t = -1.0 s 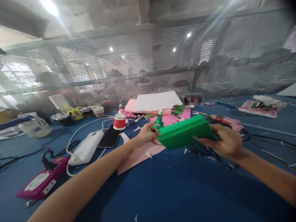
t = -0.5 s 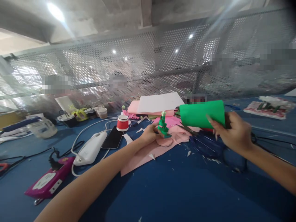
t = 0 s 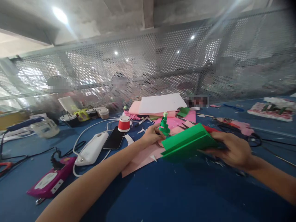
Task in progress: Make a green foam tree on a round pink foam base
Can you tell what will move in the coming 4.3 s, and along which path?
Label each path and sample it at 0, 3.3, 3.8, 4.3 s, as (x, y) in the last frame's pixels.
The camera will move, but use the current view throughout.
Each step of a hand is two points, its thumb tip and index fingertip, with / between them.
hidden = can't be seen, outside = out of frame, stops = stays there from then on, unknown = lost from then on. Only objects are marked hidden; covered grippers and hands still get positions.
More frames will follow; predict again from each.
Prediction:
folded green foam sheet: (189, 142) hidden (194, 131) (191, 127)

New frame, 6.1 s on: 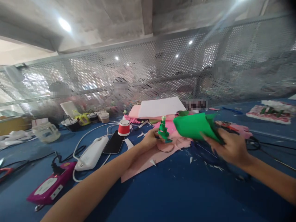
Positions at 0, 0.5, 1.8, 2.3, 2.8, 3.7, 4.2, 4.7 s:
folded green foam sheet: (197, 126) hidden hidden (188, 138) (190, 136) (193, 132) (189, 138) (194, 127)

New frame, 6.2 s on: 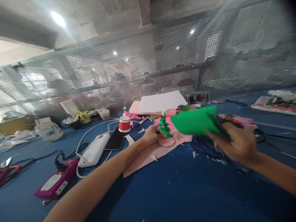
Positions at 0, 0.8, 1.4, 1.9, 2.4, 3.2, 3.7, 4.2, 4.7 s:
folded green foam sheet: (197, 121) (193, 128) (189, 133) (191, 135) (197, 119) (192, 129) (195, 121) stops
right hand: (209, 136)/(214, 140) (209, 136)/(211, 134) (204, 138)/(202, 133) (204, 141)/(197, 142) (206, 135)/(201, 133) (207, 140)/(203, 138) (207, 140)/(205, 141) unknown

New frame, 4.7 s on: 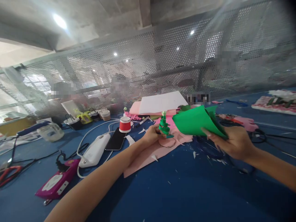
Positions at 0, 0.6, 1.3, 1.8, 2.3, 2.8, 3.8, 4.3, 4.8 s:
folded green foam sheet: (197, 121) (192, 128) (194, 122) (188, 139) (192, 126) (186, 151) (188, 131) (185, 153) (189, 141)
right hand: (207, 140)/(203, 141) (205, 145)/(202, 144) (205, 143)/(202, 142) (205, 148)/(201, 145) (205, 143)/(199, 144) (203, 156)/(201, 152) (204, 146)/(199, 145) (203, 151)/(200, 151) (207, 160)/(202, 159)

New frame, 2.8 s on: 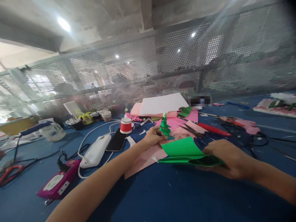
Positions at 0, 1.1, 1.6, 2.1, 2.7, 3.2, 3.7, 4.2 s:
folded green foam sheet: (187, 153) (189, 132) (186, 155) (189, 142) (185, 156) (187, 142) (195, 128) (187, 162)
right hand: (204, 158)/(201, 154) (204, 148)/(199, 146) (203, 153)/(201, 153) (207, 161)/(203, 160) (203, 164)/(200, 160) (206, 156)/(201, 154) (207, 148)/(200, 148) (212, 165)/(206, 161)

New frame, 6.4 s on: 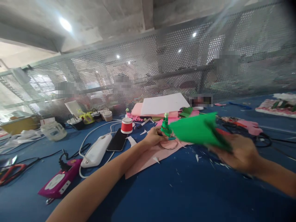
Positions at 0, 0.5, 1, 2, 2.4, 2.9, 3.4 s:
folded green foam sheet: (198, 130) (195, 127) (195, 127) (196, 128) (193, 134) (192, 129) (186, 150)

